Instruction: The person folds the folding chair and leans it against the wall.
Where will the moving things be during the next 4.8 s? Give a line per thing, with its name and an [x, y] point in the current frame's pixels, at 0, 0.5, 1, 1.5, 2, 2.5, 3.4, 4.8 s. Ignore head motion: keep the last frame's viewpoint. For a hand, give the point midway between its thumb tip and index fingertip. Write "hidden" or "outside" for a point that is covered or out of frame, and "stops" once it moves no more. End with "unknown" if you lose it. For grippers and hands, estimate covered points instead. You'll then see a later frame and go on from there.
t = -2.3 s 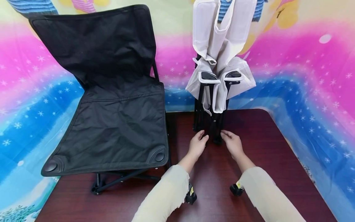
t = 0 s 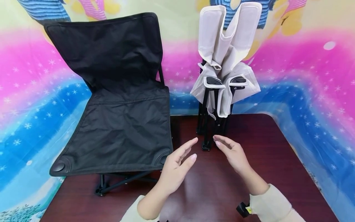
left hand: [198, 148] [183, 144] [168, 145] [156, 146] [148, 146] [134, 149] unknown
right hand: [218, 139] [212, 140] [204, 142] [196, 145] [189, 149] [180, 155] [168, 163] [164, 165]

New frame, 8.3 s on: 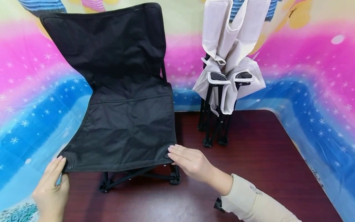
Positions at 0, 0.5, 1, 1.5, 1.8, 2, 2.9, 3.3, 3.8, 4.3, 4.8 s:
black folding chair: [124, 98] [125, 99] [125, 99] [125, 101] [125, 102] [127, 102] [128, 102] [129, 102] [130, 102] stops
left hand: [62, 163] [65, 162] [64, 159] [65, 159] [65, 157] [66, 155] [70, 151] [73, 148] [74, 146] [79, 143] [82, 140]
right hand: [171, 158] [172, 156] [171, 155] [171, 155] [170, 154] [170, 153] [169, 147] [168, 145] unknown

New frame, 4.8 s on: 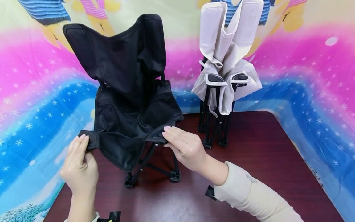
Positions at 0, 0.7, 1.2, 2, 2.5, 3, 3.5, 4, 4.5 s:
left hand: [85, 140] [89, 137] [92, 135] [100, 133] [103, 130] [106, 129] [112, 126] [118, 124] [122, 122]

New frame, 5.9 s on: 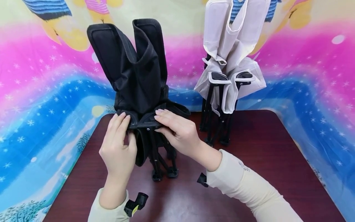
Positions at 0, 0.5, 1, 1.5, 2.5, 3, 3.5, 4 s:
left hand: [130, 120] [130, 124] [122, 127] [117, 141] [117, 155] [124, 159] [131, 164] [139, 164]
right hand: [156, 123] [157, 126] [164, 129] [170, 134] [173, 145] [174, 149] [174, 151] [174, 153]

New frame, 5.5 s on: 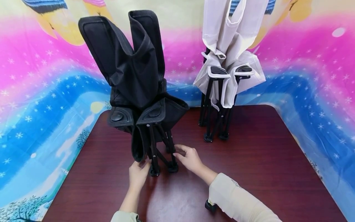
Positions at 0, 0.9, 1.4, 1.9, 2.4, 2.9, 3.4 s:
black folding chair: [139, 98] [139, 98] [139, 97] [140, 94] [142, 86] [145, 82] [146, 75]
left hand: [150, 158] [154, 158] [153, 157] [154, 155] [155, 148] [156, 142] [156, 135]
right hand: [175, 150] [174, 154] [174, 154] [174, 151] [175, 145] [176, 138] [175, 131]

